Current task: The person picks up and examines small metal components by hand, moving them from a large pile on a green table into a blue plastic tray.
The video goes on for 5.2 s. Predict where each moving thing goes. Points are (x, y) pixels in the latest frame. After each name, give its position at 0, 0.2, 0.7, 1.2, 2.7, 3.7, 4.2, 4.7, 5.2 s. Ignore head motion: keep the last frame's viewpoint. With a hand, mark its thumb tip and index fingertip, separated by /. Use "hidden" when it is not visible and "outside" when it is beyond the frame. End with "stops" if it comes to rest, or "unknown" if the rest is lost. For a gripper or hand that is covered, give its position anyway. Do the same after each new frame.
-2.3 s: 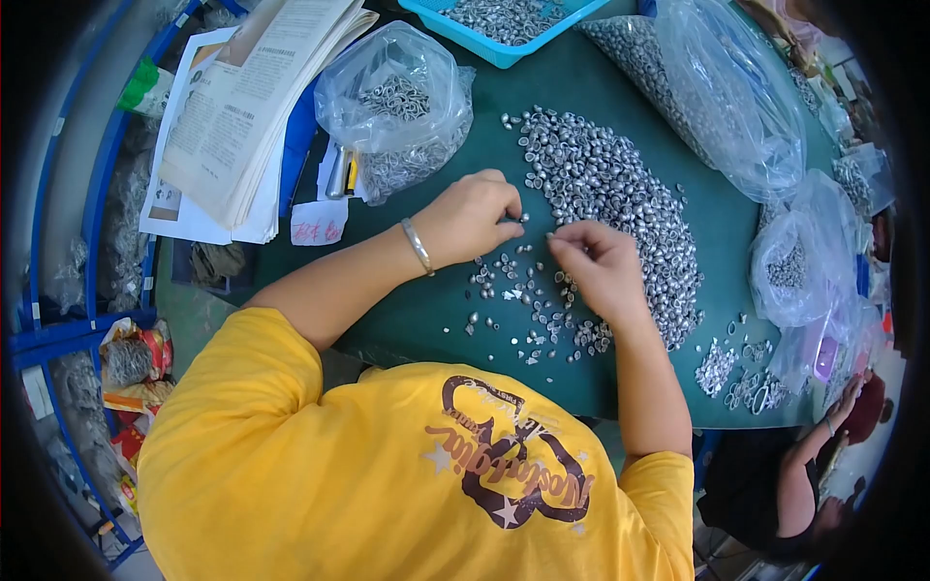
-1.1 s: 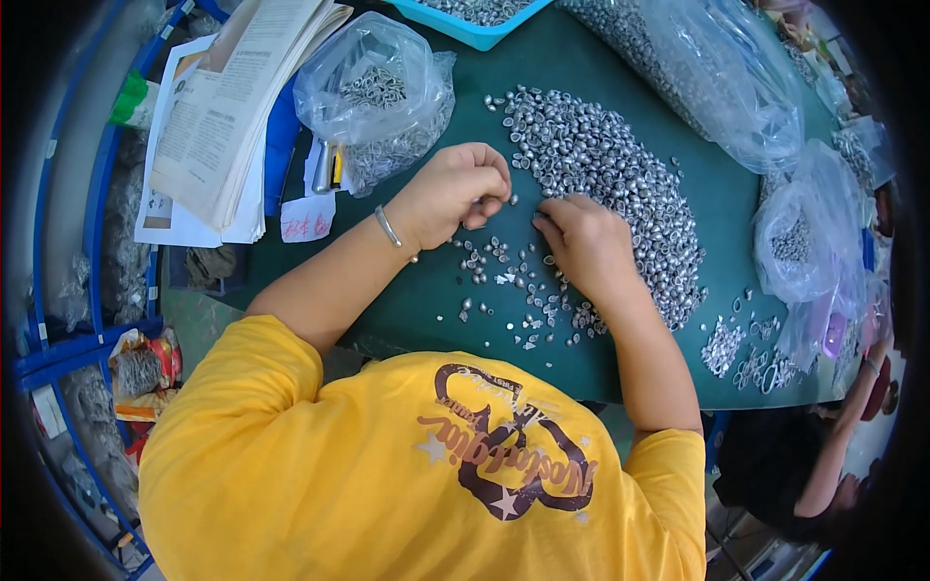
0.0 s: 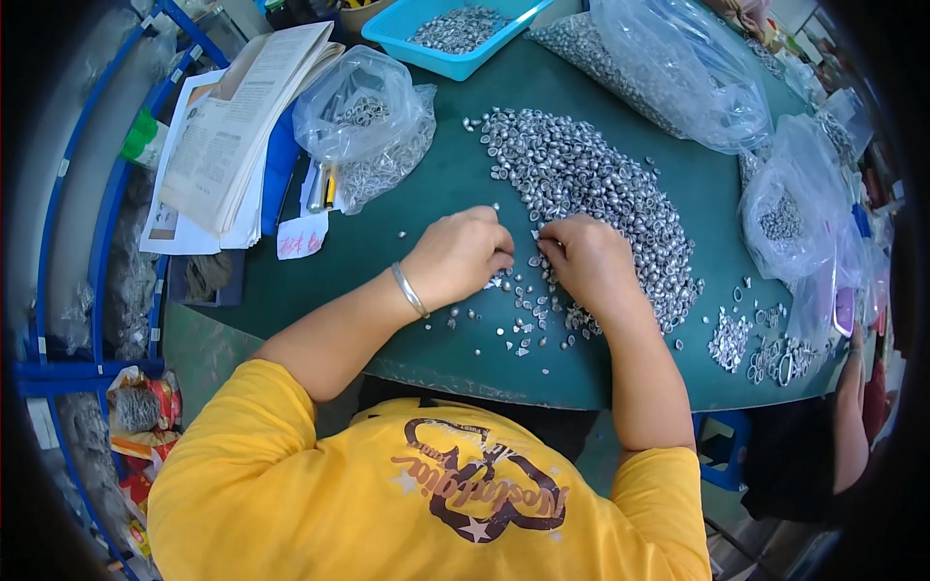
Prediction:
handful of small silver metal caps: hidden (485, 239) (456, 201) hidden hidden hidden (501, 241) hidden hidden
left hand: (506, 261)/(506, 251) (515, 258)/(512, 253) (496, 203)/(501, 198) (540, 252)/(540, 247) (535, 267)/(537, 262) (545, 305)/(538, 296) (524, 205)/(529, 223) (539, 309)/(540, 300) (529, 300)/(532, 292)
right hand: (550, 243)/(551, 238) (551, 228)/(553, 230) (562, 246)/(561, 239) (576, 248)/(573, 245) (566, 283)/(562, 275) (597, 266)/(592, 264) (596, 273)/(586, 268) (574, 287)/(576, 286) (569, 297)/(562, 289)

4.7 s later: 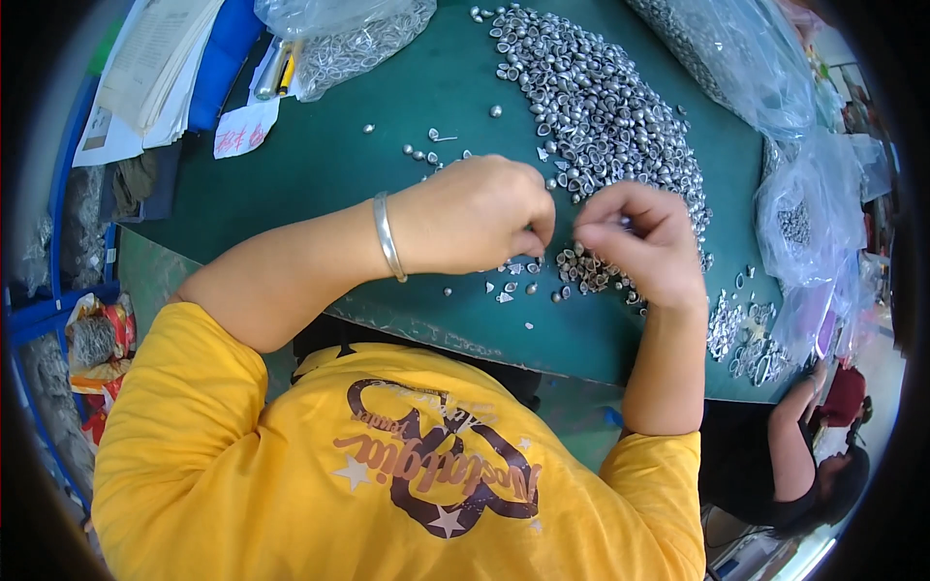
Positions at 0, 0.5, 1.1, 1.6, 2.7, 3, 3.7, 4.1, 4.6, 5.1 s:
handful of small silver metal caps: (625, 222) hidden hidden (635, 223) hidden hidden hidden (612, 197) hidden hidden
left hand: (534, 248)/(537, 237) (523, 234)/(529, 225) (509, 226)/(520, 213) (540, 150)/(533, 153) (485, 196)/(492, 188) (511, 135)/(513, 135) (498, 179)/(499, 171) (459, 71)/(462, 81) (474, 160)/(478, 158) (464, 52)/(473, 67)
right hand: (584, 229)/(586, 228) (571, 240)/(565, 228) (556, 258)/(553, 247) (613, 230)/(609, 221) (522, 205)/(520, 195) (548, 194)/(549, 188) (538, 200)/(534, 184) (608, 171)/(608, 171) (506, 172)/(505, 164) (543, 149)/(545, 152)

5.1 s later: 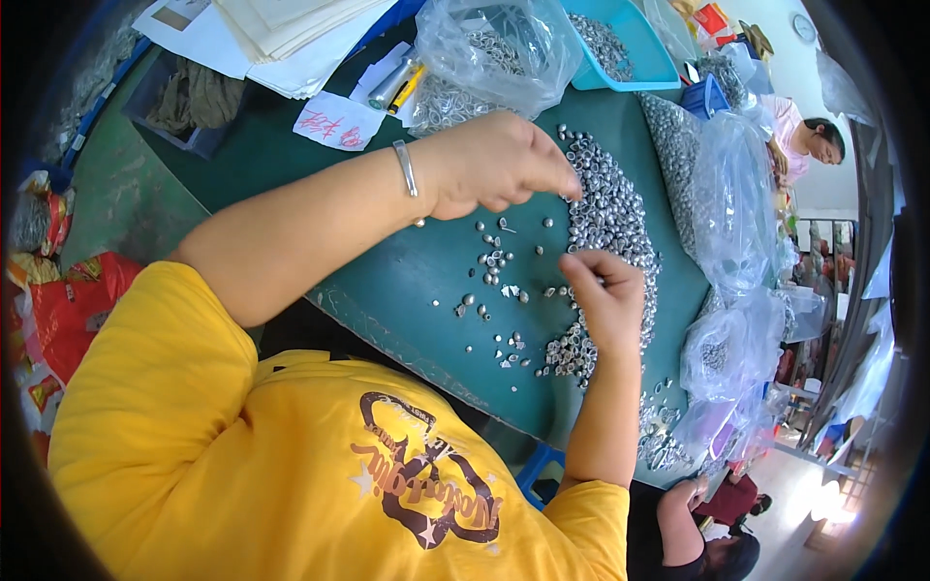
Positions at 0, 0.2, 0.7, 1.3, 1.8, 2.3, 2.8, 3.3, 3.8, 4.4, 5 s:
handful of small silver metal caps: hidden hidden hidden (468, 165) (475, 171) (482, 177) (482, 181) (483, 184) (484, 188) (471, 203) hidden
handful of small silver metal caps: hidden hidden hidden hidden hidden hidden hidden (586, 287) (586, 286) (565, 287) (554, 286)
small silver oval cap: (473, 201) (473, 201) (473, 201) (473, 201) (462, 209) (512, 205) hidden hidden hidden hidden hidden
small silver oval cap: (480, 225) (480, 225) (480, 225) (480, 225) (480, 225) (480, 225) (483, 227) (481, 231) (516, 226) hidden hidden
left hand: (570, 185)/(564, 193) (495, 240)/(498, 233) (526, 188)/(527, 196) (504, 158)/(506, 166) (456, 215)/(459, 195) (501, 205)/(502, 201) (487, 219)/(490, 212) (474, 223)/(481, 216) (506, 229)/(511, 220) (492, 237)/(494, 231) (489, 254)/(489, 246)
right hand: (567, 262)/(565, 264) (547, 246)/(550, 241) (515, 269)/(517, 254) (499, 260)/(500, 251) (505, 262)/(507, 251) (504, 237)/(508, 227) (498, 274)/(495, 263) (624, 248)/(610, 250) (590, 252)/(582, 264) (530, 273)/(529, 276) (523, 274)/(518, 272)

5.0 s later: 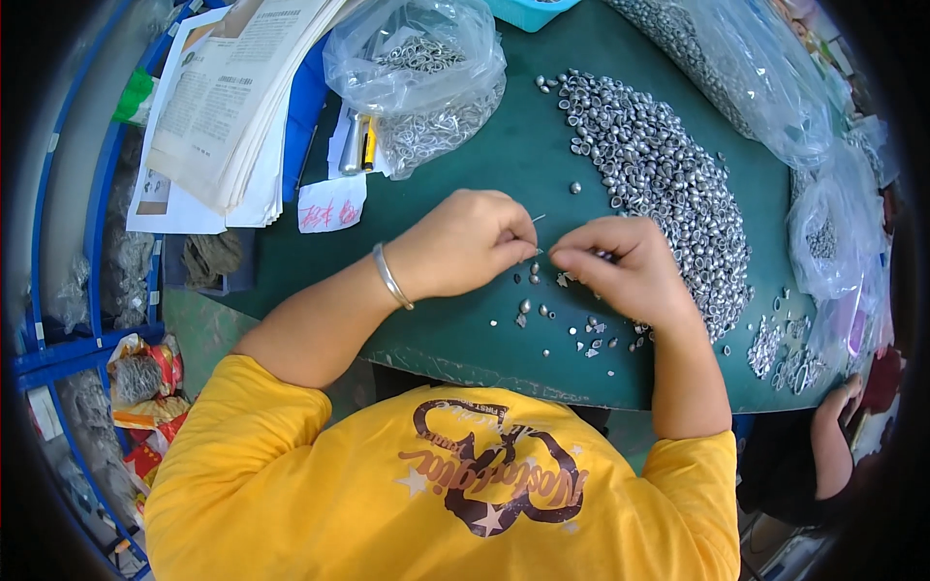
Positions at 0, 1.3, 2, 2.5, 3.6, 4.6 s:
left hand: (528, 250)/(526, 242) (529, 301)/(538, 286) (547, 276)/(551, 267) (540, 264)/(546, 256) (643, 269)/(644, 270) (634, 305)/(633, 308)
right hand: (567, 257)/(562, 256) (555, 313)/(554, 299) (596, 310)/(600, 302) (617, 313)/(616, 300) (624, 347)/(632, 344) (659, 343)/(659, 348)

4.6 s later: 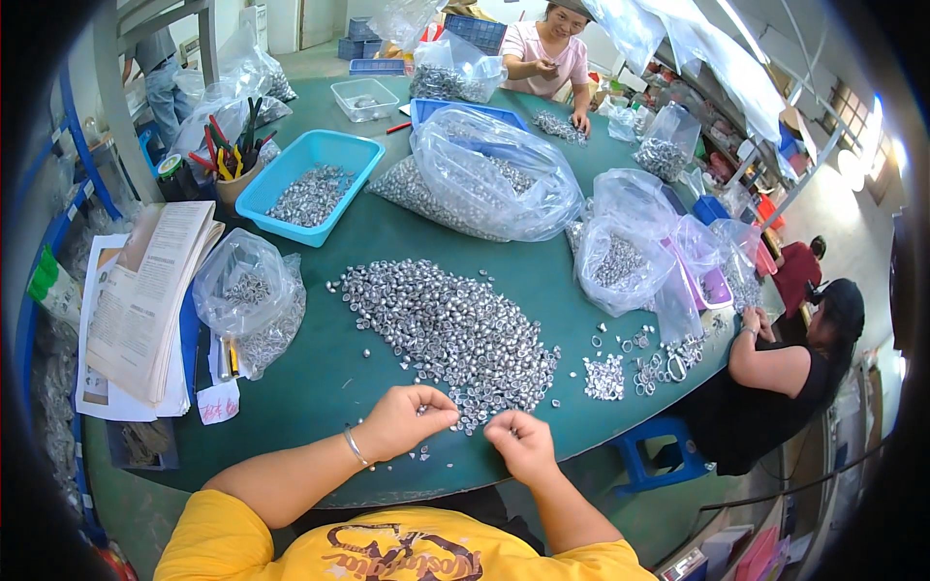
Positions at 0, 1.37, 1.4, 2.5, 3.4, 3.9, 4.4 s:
left hand: (444, 412)/(447, 414) (424, 394)/(425, 359) (424, 396)/(426, 361) (404, 377)/(406, 347) (434, 420)/(437, 418) (441, 402)/(443, 394) (436, 415)/(440, 410)
right hand: (485, 428)/(489, 431) (530, 318)/(513, 343) (558, 305)/(541, 332) (628, 235)/(629, 228) (478, 442)/(476, 435) (473, 425)/(466, 418) (486, 421)/(486, 418)

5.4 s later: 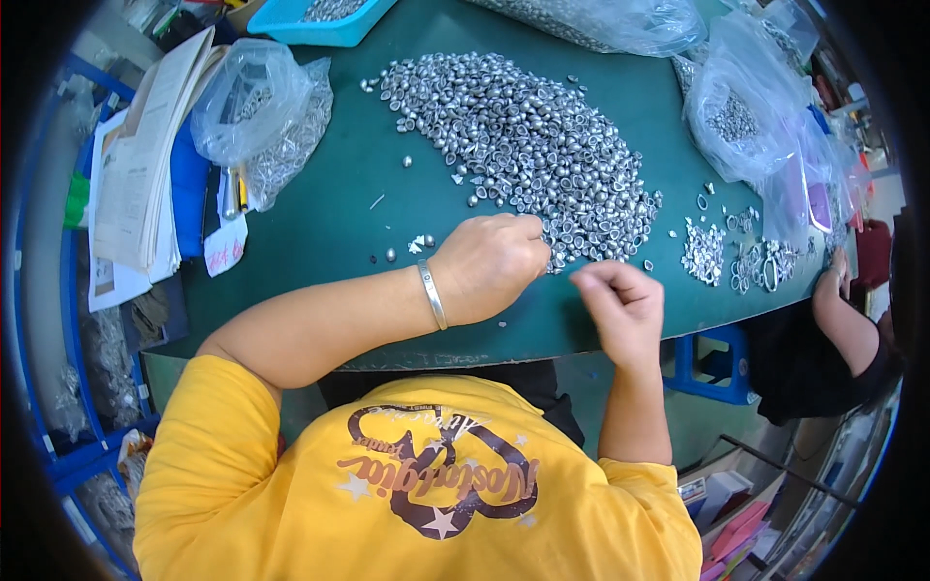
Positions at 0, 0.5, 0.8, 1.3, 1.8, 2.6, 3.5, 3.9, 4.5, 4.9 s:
left hand: (535, 272)/(534, 263) (528, 257)/(529, 247) (538, 256)/(537, 252) (527, 243)/(530, 238) (538, 249)/(543, 242) (504, 229)/(510, 222) (503, 254)/(505, 241) (474, 188)/(478, 185) (492, 225)/(496, 218) (503, 225)/(499, 215)
right hand: (582, 278)/(579, 278) (587, 276)/(585, 272) (584, 276)/(582, 274) (556, 260)/(562, 256) (575, 259)/(578, 258) (555, 219)/(554, 221) (570, 232)/(563, 230) (537, 247)/(538, 236) (531, 217)/(531, 211) (594, 185)/(584, 182)

